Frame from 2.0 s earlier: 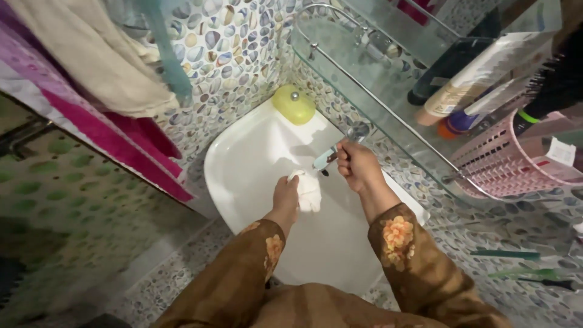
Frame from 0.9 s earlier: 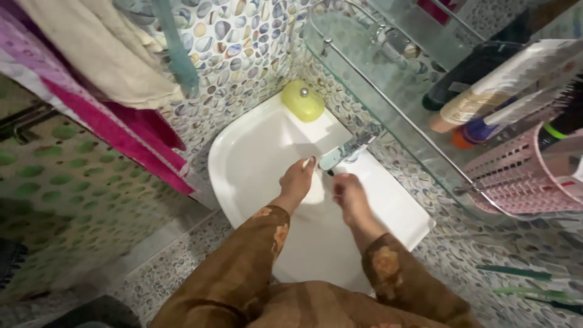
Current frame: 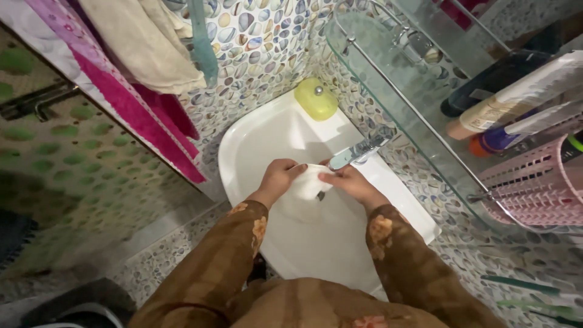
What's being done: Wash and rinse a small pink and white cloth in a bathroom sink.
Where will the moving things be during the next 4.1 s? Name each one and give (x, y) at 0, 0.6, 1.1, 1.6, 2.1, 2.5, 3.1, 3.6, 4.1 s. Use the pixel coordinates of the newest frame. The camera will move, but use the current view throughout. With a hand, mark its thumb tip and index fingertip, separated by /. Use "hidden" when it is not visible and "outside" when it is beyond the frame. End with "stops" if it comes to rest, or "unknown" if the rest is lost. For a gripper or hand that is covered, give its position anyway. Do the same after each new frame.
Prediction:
small white cloth: (308, 187) (321, 182) (321, 184) (330, 181) (312, 178) (305, 174) (300, 180) (313, 183) (316, 179)
left hand: (304, 167)/(301, 175) (293, 177)/(287, 174) (319, 173)/(325, 165) (318, 164)/(321, 165) (301, 164)/(301, 162) (288, 155)/(292, 152) (325, 194)/(328, 175) (293, 176)/(305, 168) (295, 167)/(289, 163)
right hand: (321, 179)/(321, 173) (351, 164)/(347, 164) (325, 175)/(324, 166) (352, 162)/(340, 158) (332, 174)/(334, 167) (330, 171)/(330, 168) (320, 168)/(315, 173) (331, 157)/(307, 164) (346, 164)/(344, 162)

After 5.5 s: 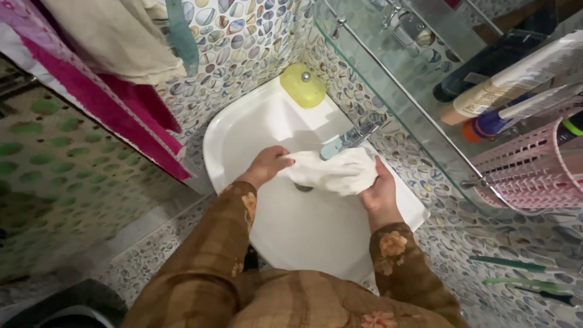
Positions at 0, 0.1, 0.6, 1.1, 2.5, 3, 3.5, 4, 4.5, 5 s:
small white cloth: (333, 170) (330, 168) (312, 178) (301, 180) hidden (296, 203) (292, 197) (297, 178) (292, 178) (295, 182)
left hand: (293, 162)/(287, 157) (291, 155)/(287, 154) (285, 167)/(292, 168) (281, 168)/(288, 174) (317, 192)/(320, 192) (323, 224)/(325, 218) (302, 236)/(302, 234) (290, 189)/(288, 173) (276, 171)/(279, 165) (280, 175)/(270, 176)
right hand: (376, 157)/(360, 150) (375, 154)/(358, 148) (336, 166)/(325, 161) (316, 162)/(311, 159) (301, 166)/(290, 161) (278, 192)/(267, 197) (281, 190)/(276, 185) (311, 160)/(308, 158) (305, 161)/(308, 165) (312, 155)/(317, 158)

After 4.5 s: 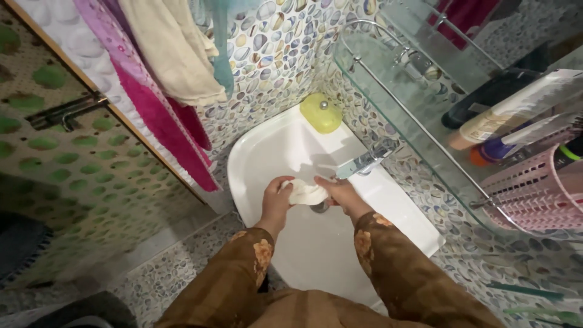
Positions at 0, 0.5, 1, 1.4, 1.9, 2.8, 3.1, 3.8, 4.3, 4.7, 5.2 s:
small white cloth: (307, 192) (310, 197) (320, 201) (328, 196) (329, 201) (328, 194) (341, 194) (331, 200) (332, 200) (332, 198) (316, 186)
left hand: (292, 185)/(295, 180) (296, 189)/(286, 190) (304, 198)/(300, 179) (335, 194)/(331, 195) (323, 193)/(322, 192) (300, 177)/(299, 178) (310, 176)/(311, 175) (317, 196)/(315, 192) (322, 186)/(321, 188) (329, 192)/(325, 183) (315, 174)/(318, 168)
right hand: (320, 177)/(322, 181) (327, 171)/(331, 175) (324, 179)/(324, 177) (337, 179)/(332, 175) (353, 178)/(350, 173) (364, 177)/(356, 171) (378, 182)/(371, 172) (347, 181)/(338, 176) (348, 198)/(346, 185) (344, 183)/(341, 186) (312, 207)/(306, 188)

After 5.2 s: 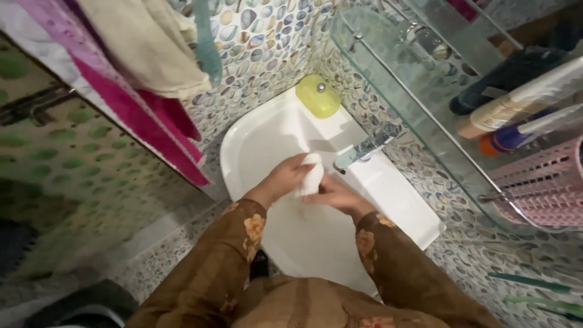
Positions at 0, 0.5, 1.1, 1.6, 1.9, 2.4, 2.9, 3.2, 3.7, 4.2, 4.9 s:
small white cloth: (312, 177) (286, 167) (323, 183) (328, 189) (325, 184) (323, 188) (324, 189) (329, 190) (336, 184) (338, 182) (319, 176)
left hand: (309, 164)/(313, 158) (281, 144)/(284, 139) (324, 165)/(325, 167) (310, 181)/(306, 175) (293, 176)/(289, 172) (328, 183)/(333, 174) (322, 165)/(327, 170) (331, 174)/(329, 181) (299, 172)/(294, 178) (307, 162)/(306, 174) (310, 157)/(313, 162)
right hand: (308, 199)/(301, 179) (311, 180)/(308, 178) (343, 165)/(330, 161) (363, 162)/(354, 160) (371, 159)/(359, 159) (328, 186)/(327, 163) (342, 171)/(333, 168) (349, 167)/(342, 165) (394, 163)/(386, 159) (392, 162)/(380, 158) (316, 186)/(331, 175)

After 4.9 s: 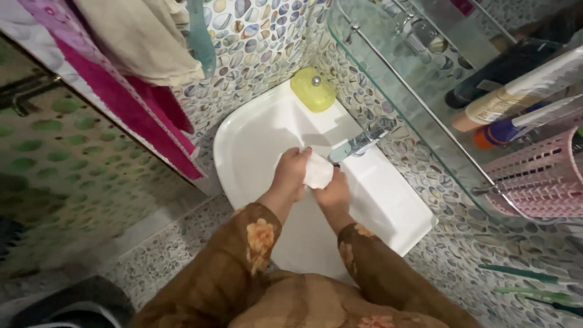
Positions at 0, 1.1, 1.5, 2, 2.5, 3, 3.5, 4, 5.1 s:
small white cloth: (317, 170) (304, 167) (294, 160) (324, 168) (342, 188) (340, 184) (306, 166) (299, 169) (306, 188)
left hand: (309, 151)/(311, 156) (294, 141)/(275, 146) (262, 120)/(255, 133) (279, 127)/(281, 141) (309, 140)/(305, 155) (310, 131)/(306, 146) (265, 120)/(266, 134) (317, 199)/(328, 184) (293, 168)/(299, 174)
right hand: (314, 180)/(328, 170) (328, 159)/(325, 154) (337, 162)/(333, 160) (366, 167)/(362, 171) (392, 188)/(387, 197) (393, 183)/(391, 195) (348, 154)/(346, 157) (327, 155)/(317, 155) (323, 163)/(316, 165)

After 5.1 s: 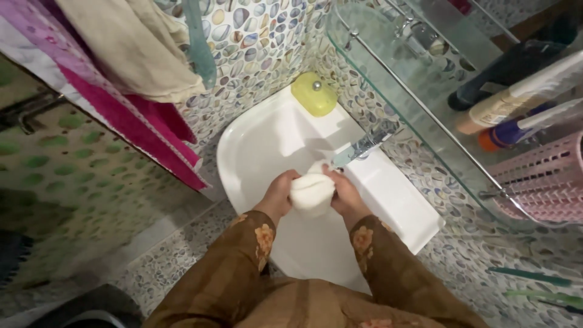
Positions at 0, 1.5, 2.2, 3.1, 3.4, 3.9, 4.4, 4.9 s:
small white cloth: (312, 192) (309, 175) (326, 182) (331, 181) (330, 180) (311, 172) (326, 182) (315, 173)
chrome faucet lever: (381, 138) (381, 138) (381, 138) (381, 138) (381, 138) (381, 138) (372, 130) (381, 128)
left hand: (297, 173)/(303, 178) (285, 166)/(289, 159) (319, 168)/(317, 162) (327, 175)/(325, 155) (320, 161)/(317, 155) (296, 164)/(302, 164) (308, 159)/(305, 157) (291, 149)/(288, 148)
right hand: (327, 167)/(321, 168) (315, 162)/(318, 159) (335, 166)/(334, 162) (322, 185)/(326, 178) (339, 171)/(339, 169) (314, 178)/(312, 166) (362, 156)/(373, 136) (373, 162)/(374, 132)

